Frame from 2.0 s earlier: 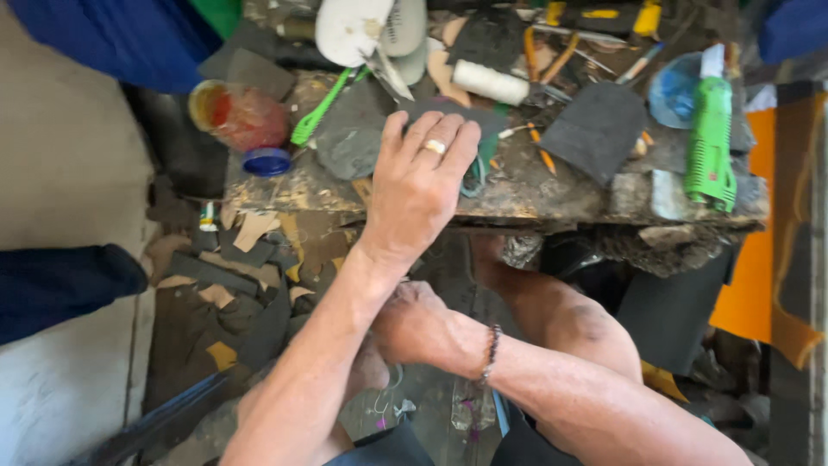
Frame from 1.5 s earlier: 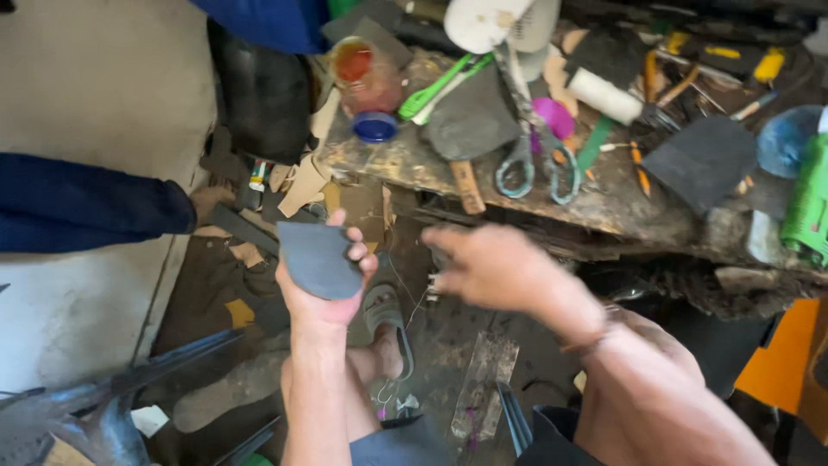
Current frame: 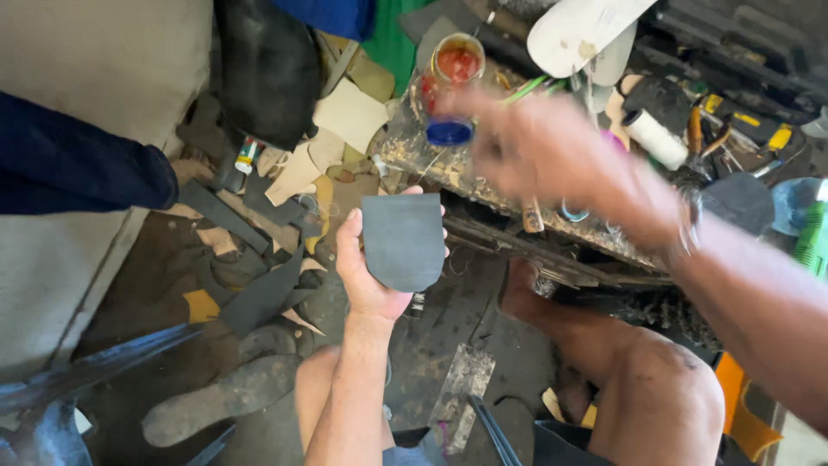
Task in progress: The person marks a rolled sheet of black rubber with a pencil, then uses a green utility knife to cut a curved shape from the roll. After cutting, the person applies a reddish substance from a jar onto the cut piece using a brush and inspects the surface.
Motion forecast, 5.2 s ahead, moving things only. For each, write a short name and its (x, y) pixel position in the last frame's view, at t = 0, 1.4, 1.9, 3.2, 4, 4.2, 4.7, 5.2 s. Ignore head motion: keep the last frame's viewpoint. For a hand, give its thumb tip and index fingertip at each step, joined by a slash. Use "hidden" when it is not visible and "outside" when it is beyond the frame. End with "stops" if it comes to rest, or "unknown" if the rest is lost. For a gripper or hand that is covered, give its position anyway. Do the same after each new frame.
black rubber heel piece: (402, 241) (406, 250) (408, 249) (417, 252) (436, 243) (432, 241) (423, 237) (430, 234)
left hand: (357, 213)/(419, 192) (357, 215)/(419, 199) (360, 215)/(420, 201) (372, 216)/(428, 202) (384, 225)/(423, 197) (381, 229)/(415, 196) (371, 238)/(399, 198) (387, 243)/(396, 203)
right hand: (490, 159)/(466, 143) (482, 243)/(436, 194) (485, 292)/(449, 260) (494, 240)/(453, 201) (495, 268)/(475, 239) (496, 270)/(472, 245) (481, 278)/(470, 248) (466, 286)/(458, 253)

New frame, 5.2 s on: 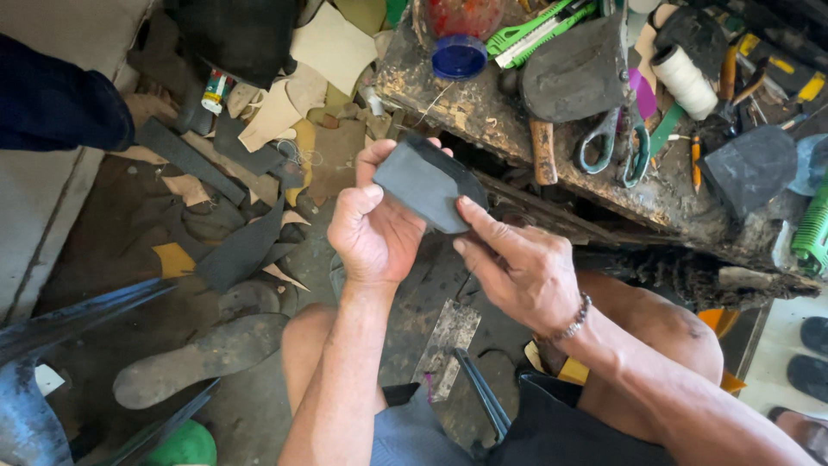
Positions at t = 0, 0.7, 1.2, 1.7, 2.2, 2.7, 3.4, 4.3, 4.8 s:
black rubber heel piece: (430, 183) (444, 170) (436, 176) (388, 156) (395, 163) (396, 165) (401, 169) (416, 179) (414, 176)
left hand: (380, 191)/(390, 145) (375, 167)/(419, 140) (378, 179)/(429, 141) (349, 176)/(383, 110) (349, 179)/(392, 113) (346, 178)/(390, 111) (343, 173)/(404, 115) (367, 186)/(415, 123) (383, 188)/(401, 127)
right hand: (468, 243)/(461, 205) (512, 193)/(500, 180) (505, 183)/(501, 177) (509, 61)/outside (471, 37)/outside (518, 41)/outside (478, 233)/(467, 148) (473, 231)/(470, 144) (440, 280)/(451, 184)

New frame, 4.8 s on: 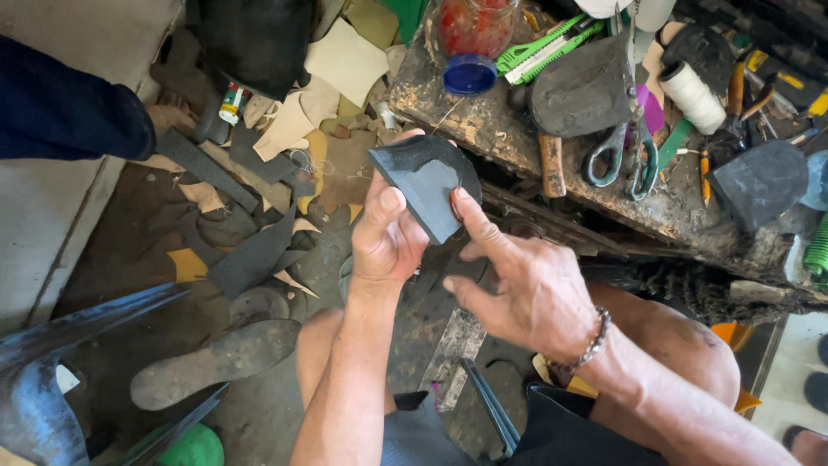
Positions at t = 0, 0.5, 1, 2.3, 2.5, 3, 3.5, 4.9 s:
left hand: (398, 195)/(414, 137) (407, 196)/(415, 137) (418, 204)/(431, 139) (376, 181)/(412, 144) (372, 178)/(417, 130) (380, 182)/(420, 151) (393, 187)/(436, 142) (400, 188)/(440, 141)
right hand: (450, 285)/(462, 192) (443, 325)/(439, 226) (465, 282)/(435, 169) (495, 63)/outside (485, 155)/(463, 66) (457, 297)/(413, 162) (475, 265)/(406, 143) (444, 323)/(467, 180)

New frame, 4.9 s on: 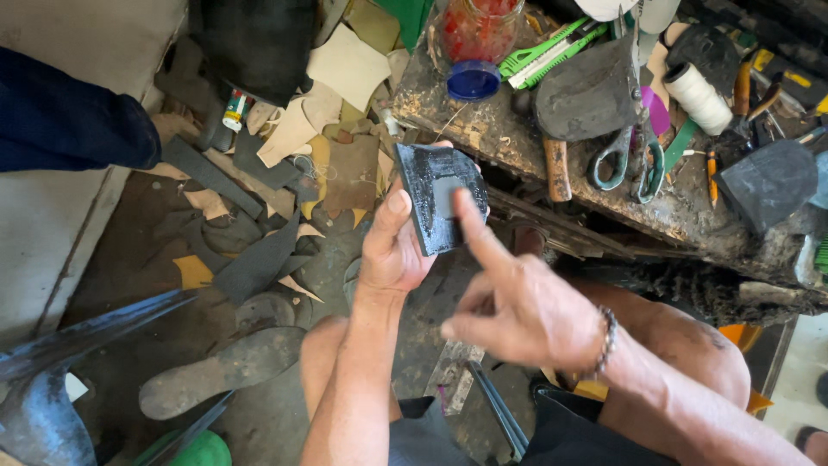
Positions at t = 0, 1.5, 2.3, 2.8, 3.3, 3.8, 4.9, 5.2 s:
black rubber heel piece: (440, 195) (416, 185) (419, 186) (422, 188) (421, 188) (436, 193) (441, 201) (433, 191)
left hand: (404, 198)/(442, 149) (376, 189)/(410, 153) (384, 192)/(420, 163) (383, 192)/(417, 168) (382, 192)/(408, 171) (400, 198)/(412, 150) (408, 207)/(435, 156) (400, 194)/(413, 143)
right hand: (450, 332)/(470, 188) (491, 152)/(459, 76) (456, 285)/(436, 169) (460, 298)/(422, 190) (450, 321)/(421, 216) (461, 306)/(434, 193) (510, 262)/(481, 155) (503, 297)/(480, 200)

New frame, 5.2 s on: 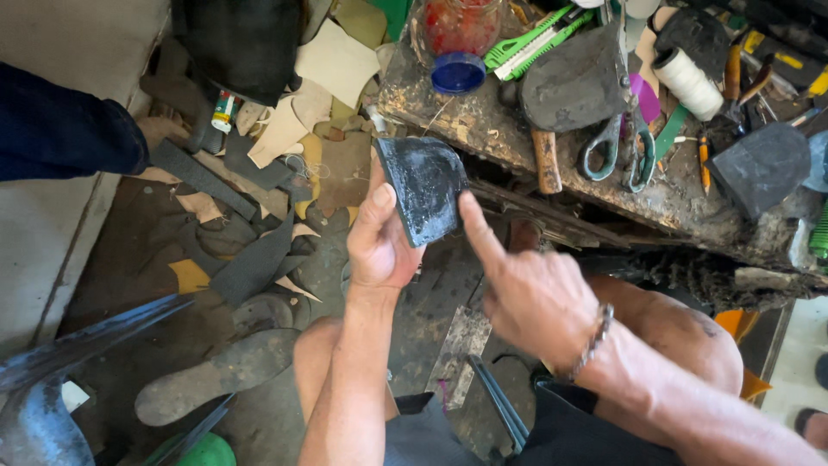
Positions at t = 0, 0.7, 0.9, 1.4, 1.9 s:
black rubber heel piece: (422, 186) (431, 188) (489, 188) (758, 111) (749, 168)
left hand: (389, 191)/(401, 139) (367, 196)/(409, 149) (408, 192)/(435, 136) (676, 86)/(691, 82) (679, 221)/(645, 198)
right hand: (497, 291)/(471, 194) (497, 307)/(472, 221) (507, 307)/(479, 243) (508, 331)/(489, 308) (503, 312)/(480, 270)

